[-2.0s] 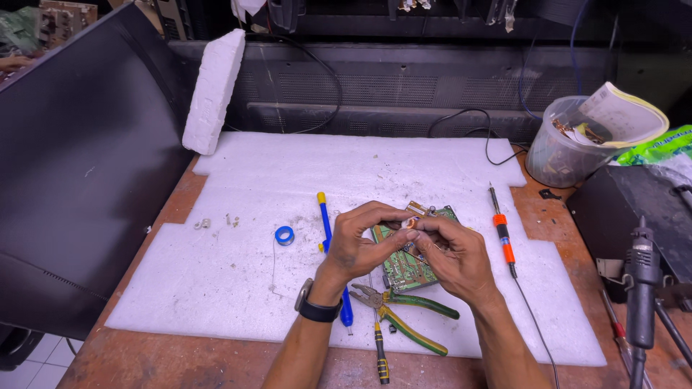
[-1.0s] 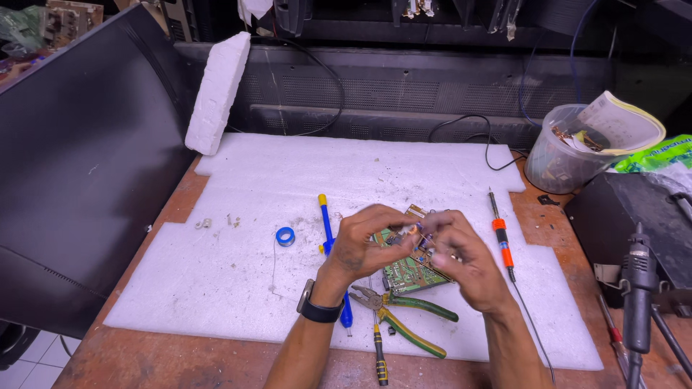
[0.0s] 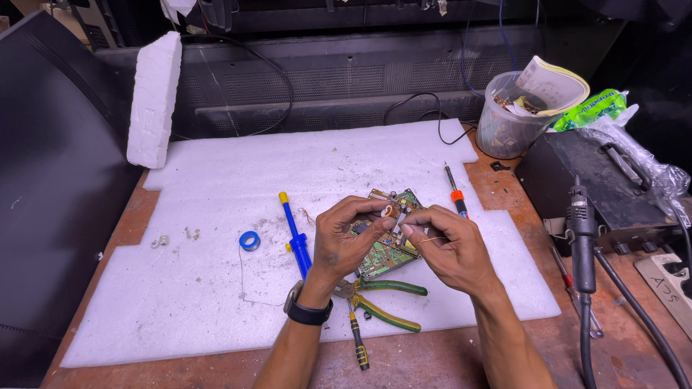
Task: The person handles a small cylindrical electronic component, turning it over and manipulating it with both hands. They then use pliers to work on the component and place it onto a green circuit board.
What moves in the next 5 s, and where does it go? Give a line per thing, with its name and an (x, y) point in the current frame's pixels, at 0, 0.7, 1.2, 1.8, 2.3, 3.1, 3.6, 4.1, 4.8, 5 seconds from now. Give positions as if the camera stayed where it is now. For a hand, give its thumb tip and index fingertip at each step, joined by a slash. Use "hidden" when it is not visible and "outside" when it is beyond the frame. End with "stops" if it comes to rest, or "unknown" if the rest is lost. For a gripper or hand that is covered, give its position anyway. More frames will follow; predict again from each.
small white ring core with copper winding: (386, 211) (389, 215) (393, 221) (379, 212) (370, 209) (363, 209) (365, 206) (363, 211) (362, 203) (339, 194)
left hand: (395, 218)/(387, 202) (395, 223)/(392, 201) (392, 225)/(396, 208) (381, 219)/(384, 203) (373, 216)/(375, 202) (369, 217)/(364, 199) (371, 212)/(364, 197) (367, 218)/(364, 201) (366, 211)/(367, 193) (344, 202)/(342, 184)
right hand: (402, 229)/(400, 223) (394, 220)/(390, 208) (421, 241)/(424, 242) (391, 244)/(389, 252) (391, 266)/(398, 270) (370, 227)/(362, 211) (364, 215)/(362, 217) (373, 221)/(367, 200) (366, 238)/(376, 236) (372, 252)/(362, 257)

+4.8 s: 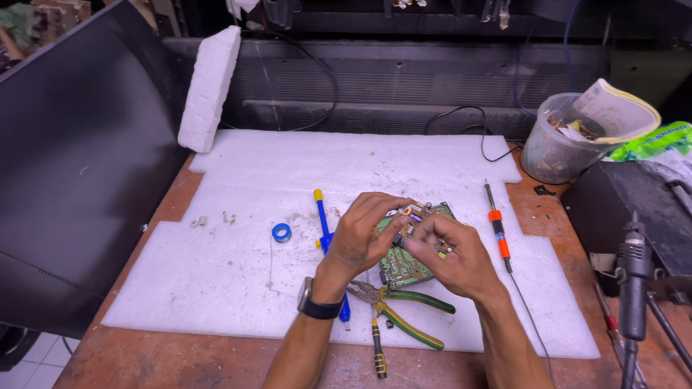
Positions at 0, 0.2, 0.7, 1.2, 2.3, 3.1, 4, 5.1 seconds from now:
small white ring core with copper winding: (405, 211) (383, 199) (367, 190) (387, 204) (389, 218) (385, 200) (371, 200) (390, 216)
left hand: (409, 219)/(411, 201) (386, 207)/(387, 190) (371, 197)/(368, 183) (395, 214)/(386, 196) (396, 226)/(392, 207) (388, 205)/(390, 188) (373, 206)/(372, 192) (397, 223)/(392, 208)
right hand: (406, 246)/(415, 246) (412, 261)/(401, 264) (489, 262)/(451, 283) (395, 233)/(398, 207) (401, 220)/(394, 212) (411, 258)/(393, 249) (423, 244)/(414, 241) (394, 240)/(393, 205)

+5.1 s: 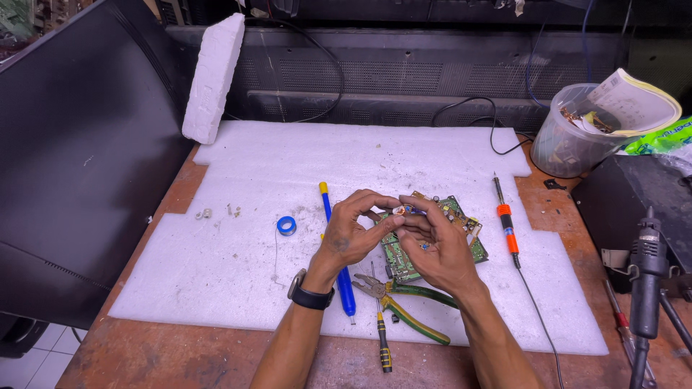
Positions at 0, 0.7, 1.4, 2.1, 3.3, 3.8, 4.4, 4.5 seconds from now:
small white ring core with copper winding: (399, 211) (410, 216) (384, 194) (388, 197) (412, 216) (415, 222) (379, 192) (380, 192)
left hand: (406, 219)/(401, 203) (411, 222)/(414, 207) (385, 202)/(385, 187) (391, 206)/(390, 189) (417, 223)/(415, 207) (417, 228)/(422, 210) (380, 199)/(381, 187) (381, 199)/(381, 185)
right hand: (402, 235)/(402, 200) (424, 241)/(423, 237) (443, 293)/(429, 283) (416, 259)/(424, 258) (421, 229)/(421, 212) (442, 251)/(436, 243) (445, 295)/(435, 300) (443, 297)/(420, 277)

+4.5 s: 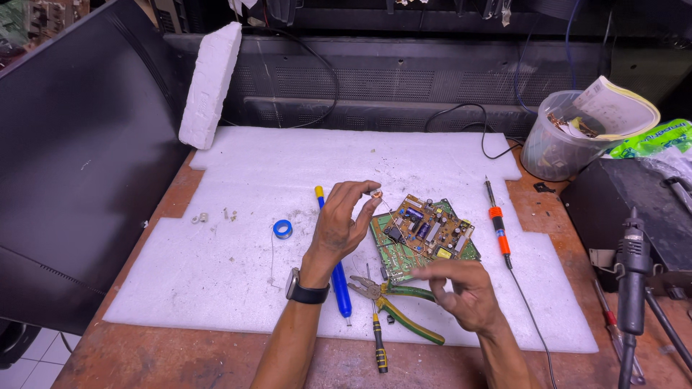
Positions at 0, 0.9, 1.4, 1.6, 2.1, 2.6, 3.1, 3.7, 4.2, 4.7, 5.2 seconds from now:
small white ring core with copper winding: (376, 193) (404, 212) (408, 218) (406, 217) (408, 222) (374, 200) (374, 202) (423, 226) (426, 232) (419, 224) (370, 191)
left hand: (377, 200)/(377, 187) (407, 219)/(405, 203) (413, 224)/(412, 208) (411, 224)/(410, 207) (411, 228)/(414, 212) (376, 207)/(377, 193) (378, 208)/(378, 195) (424, 232)/(424, 217) (430, 236)/(430, 222) (420, 230)/(423, 216) (371, 197)/(370, 185)
right hand: (438, 293)/(416, 275) (410, 226)/(406, 220) (415, 232)/(431, 208) (417, 234)/(415, 215) (416, 241)/(415, 246) (402, 287)/(398, 272) (432, 263)/(443, 236) (429, 244)/(427, 236) (426, 243)/(434, 224) (438, 236)/(425, 235) (437, 333)/(416, 302)

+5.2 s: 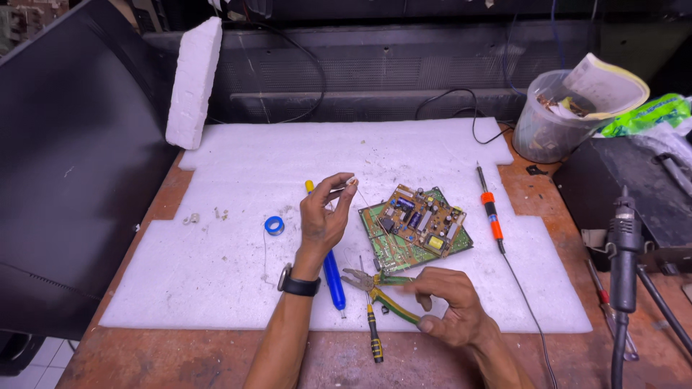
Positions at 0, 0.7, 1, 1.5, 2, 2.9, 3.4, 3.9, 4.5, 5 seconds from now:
small white ring core with copper winding: (351, 182) (292, 163) (304, 165) (329, 170) (336, 175) (347, 182) (356, 185) (364, 191) (377, 203) (373, 201)
pliers with green and yellow handles: (386, 292) (386, 292) (385, 290) (396, 285) (411, 247) (370, 261) (396, 242) (393, 245) (390, 233) (389, 234)
left hand: (353, 187)/(352, 175) (285, 167)/(295, 163) (299, 171)/(308, 164) (325, 174)/(331, 170) (331, 179)/(340, 174) (345, 187)/(352, 184) (352, 190)/(358, 185) (360, 195)/(366, 191) (373, 209)/(380, 200) (372, 199)/(385, 196)
right hand: (421, 321)/(401, 291) (435, 268)/(450, 252) (391, 312)/(397, 298) (402, 309)/(392, 297) (433, 250)/(408, 261) (368, 261)/(361, 267) (423, 262)/(378, 253) (415, 262)/(361, 251) (399, 255)/(375, 243) (382, 253)/(372, 255)

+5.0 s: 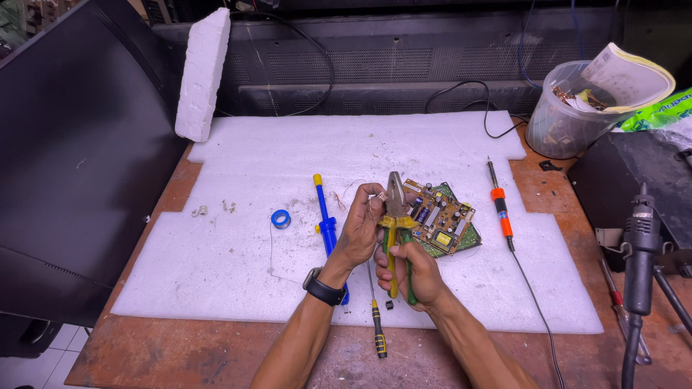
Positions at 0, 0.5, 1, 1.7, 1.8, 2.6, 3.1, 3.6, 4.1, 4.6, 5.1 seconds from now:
small white ring core with copper winding: (382, 197) (367, 187) (348, 191) (352, 178) (358, 177) (395, 171) (397, 171) (400, 175) (397, 183) (398, 187) (395, 182)
pliers with green and yellow handles: (398, 230) (395, 231) (413, 227) (406, 233) stops
left hand: (381, 195)/(394, 192) (364, 188)/(370, 186) (356, 194)/(345, 191) (351, 177)/(354, 175) (354, 175)/(361, 173) (385, 171)/(401, 162) (391, 174)/(399, 162) (397, 181)/(399, 170) (405, 193)/(392, 177) (405, 193)/(394, 180) (391, 181)/(395, 174)
right hand: (390, 249)/(380, 251) (390, 262)/(367, 232) (404, 245)/(405, 248) (398, 247)/(413, 219) (398, 248)/(413, 219) (396, 185)/(401, 172) (408, 178)/(410, 167) (406, 181)/(410, 165) (413, 184)/(405, 175) (418, 188)/(406, 186) (403, 199)/(410, 201)

